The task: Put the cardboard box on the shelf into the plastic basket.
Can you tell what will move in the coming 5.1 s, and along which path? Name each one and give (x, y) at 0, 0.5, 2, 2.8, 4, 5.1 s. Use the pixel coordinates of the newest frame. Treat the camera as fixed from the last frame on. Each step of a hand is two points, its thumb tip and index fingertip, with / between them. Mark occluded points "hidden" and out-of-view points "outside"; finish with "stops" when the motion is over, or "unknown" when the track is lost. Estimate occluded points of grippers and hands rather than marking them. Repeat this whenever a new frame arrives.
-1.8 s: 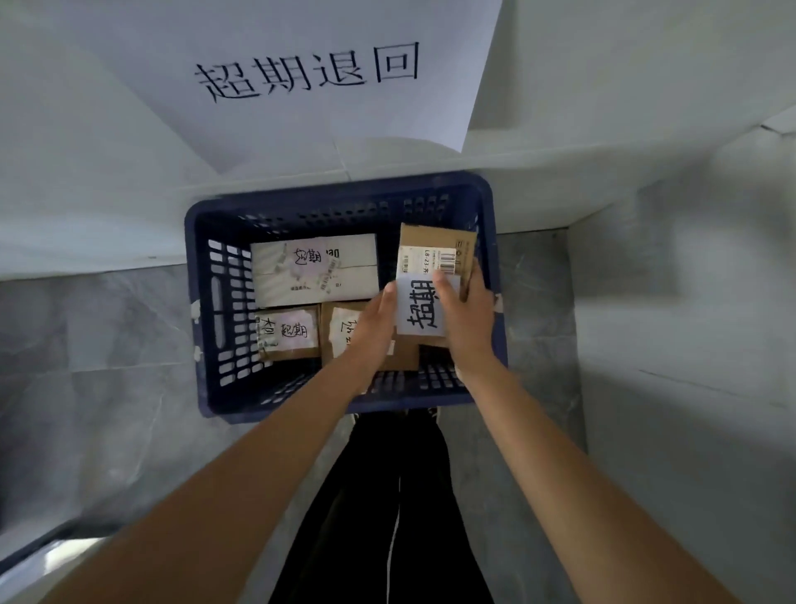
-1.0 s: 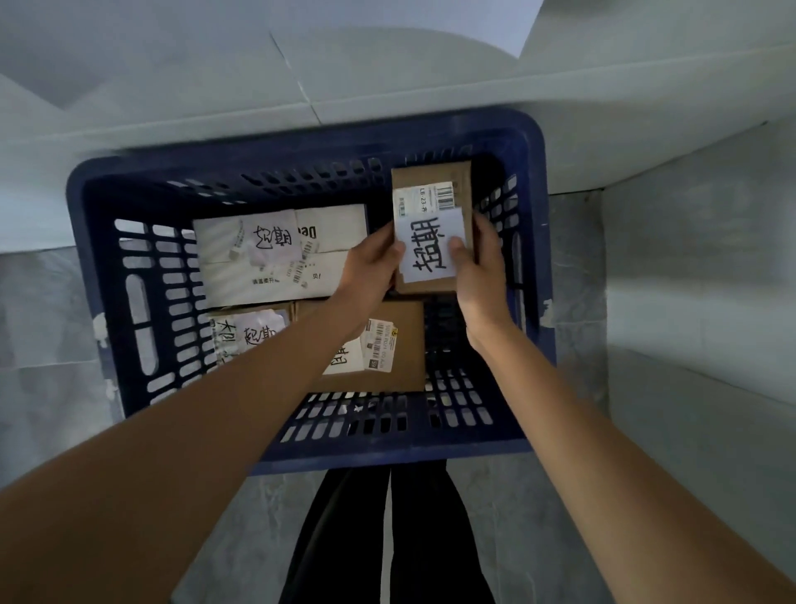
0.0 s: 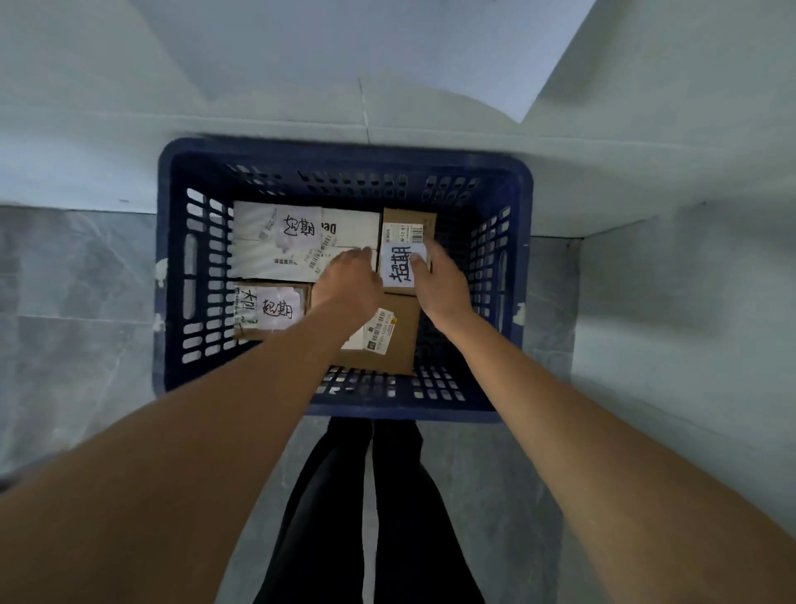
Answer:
small cardboard box with pale blue note: (407, 249) (348, 349) hidden hidden hidden hidden
left hand: (370, 270)/(367, 249) (158, 488)/(165, 468) unknown
right hand: (415, 256)/(420, 240) (189, 422)/(232, 361) unknown

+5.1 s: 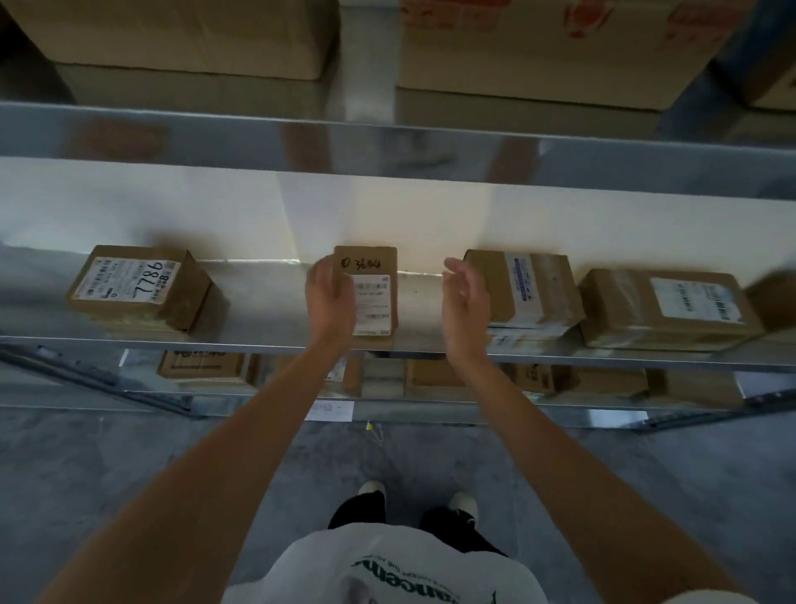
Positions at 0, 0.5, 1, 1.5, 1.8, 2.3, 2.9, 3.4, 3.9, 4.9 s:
cardboard box with blue-printed white tape: (522, 296) (514, 297) (509, 294) (504, 288) (492, 290) (463, 305) stops
wide cardboard box with white shipping label: (668, 310) (668, 310) (668, 310) (668, 310) (668, 310) (668, 310) (662, 310) (667, 298) (646, 304) (645, 305)
long cardboard box with blue logo and cream note: (776, 305) (776, 305) (776, 305) (776, 305) (776, 305) (776, 305) (776, 305) (776, 305) (776, 305) outside
left hand: (340, 272)/(335, 255) (472, 282)/(488, 289) (437, 279)/(465, 283) (449, 272)/(465, 280) (450, 281)/(465, 290) (448, 278)/(429, 264) (614, 293)/(586, 278) (600, 323)/(595, 300) (595, 310)/(590, 295) outside
right hand: (448, 276)/(444, 263) (572, 293)/(572, 304) (594, 285)/(566, 294) (588, 272)/(564, 278) (564, 277)/(542, 279) (570, 288)/(557, 284) (754, 303)/(740, 300) (776, 328)/(767, 306) (746, 312)/(721, 305) outside

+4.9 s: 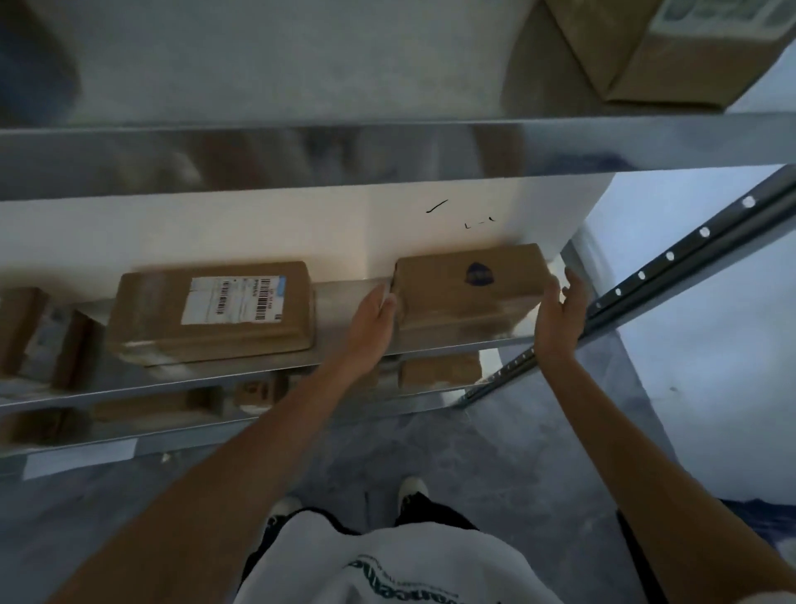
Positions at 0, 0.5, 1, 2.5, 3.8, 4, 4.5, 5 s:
long cardboard box with blue logo and cream note: (470, 286) (437, 286) (453, 278) (443, 322) (743, 522) outside outside outside
left hand: (392, 295)/(384, 284) (383, 292)/(390, 289) (376, 289)/(384, 285) (430, 282)/(453, 297) (691, 423)/(711, 465) (794, 485)/outside outside outside
right hand: (551, 279)/(561, 271) (527, 279)/(511, 282) (567, 258)/(543, 261) (486, 257)/(477, 253) outside outside outside outside

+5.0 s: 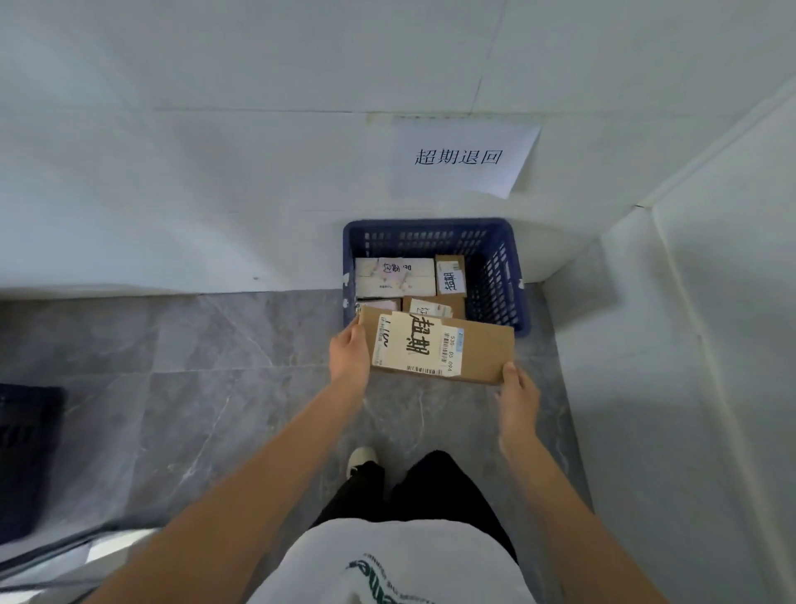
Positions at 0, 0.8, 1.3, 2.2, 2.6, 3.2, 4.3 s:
long cardboard box with blue logo and cream note: (435, 346) (432, 274) (410, 260) (401, 257) (401, 257) (401, 257) hidden
left hand: (354, 331)/(372, 329) (389, 252)/(391, 265) (372, 250)/(380, 254) (381, 270)/(383, 274) (371, 290)/(371, 302) (216, 597)/(223, 598) outside
right hand: (506, 366)/(495, 363) (479, 266)/(475, 276) (450, 253)/(449, 268) (446, 244)/(453, 241) (408, 259)/(408, 250) (277, 450)/(276, 428) outside

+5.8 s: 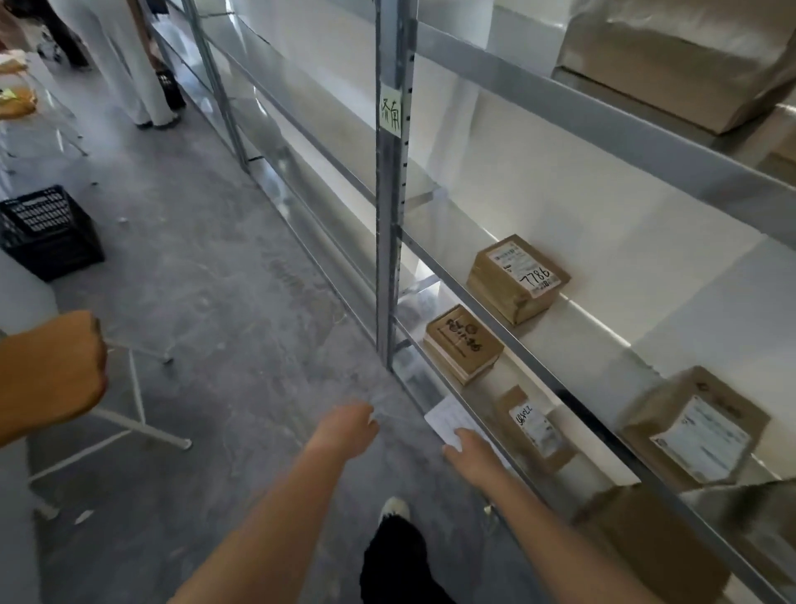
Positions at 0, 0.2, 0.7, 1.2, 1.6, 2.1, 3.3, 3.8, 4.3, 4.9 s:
flat printed cardboard box with white note: (463, 341) (463, 341) (463, 341) (463, 341) (463, 341) (459, 344) (422, 377) (409, 371) (419, 398) (486, 531)
left hand: (374, 416)/(367, 409) (393, 372)/(389, 370) (401, 338)/(404, 336) (407, 329)/(400, 332) (438, 323)/(429, 321) (435, 312)/(434, 321) (417, 334)/(420, 343) (417, 302)/(423, 320) (436, 343)/(441, 363) (533, 480)/(529, 514)
right hand: (443, 443)/(454, 431) (439, 403)/(451, 395) (442, 365)/(456, 369) (452, 378)/(469, 388) (461, 363)/(477, 378) (472, 358)/(471, 371) (454, 382)/(442, 395) (438, 405)/(417, 397) (445, 425)/(424, 403) (518, 602)/(500, 547)

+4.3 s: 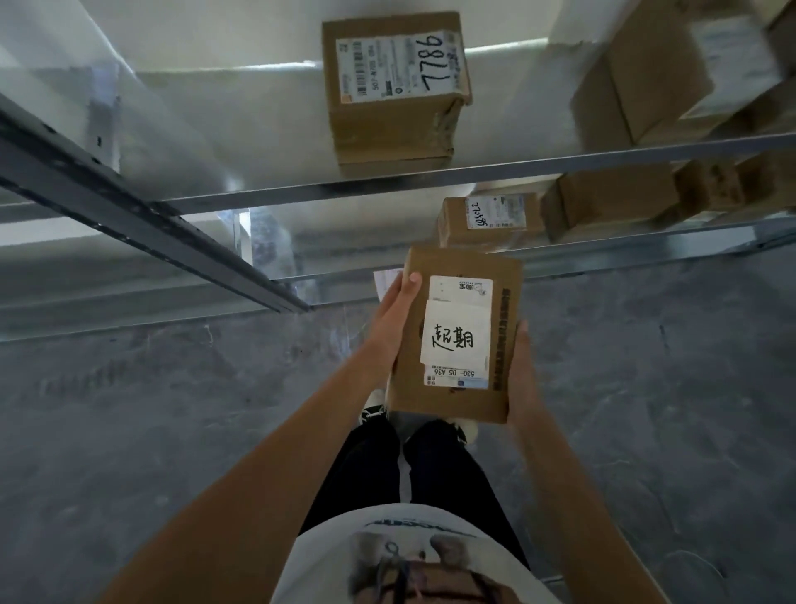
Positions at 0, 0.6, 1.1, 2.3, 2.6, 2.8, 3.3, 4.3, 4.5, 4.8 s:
flat printed cardboard box with white note: (455, 334) (730, 370) outside outside outside outside outside outside outside outside
left hand: (422, 277)/(432, 281) (672, 281)/(661, 300) outside outside outside outside outside outside outside outside
right hand: (515, 326)/(466, 332) (750, 371)/(681, 352) outside outside outside outside outside outside outside outside

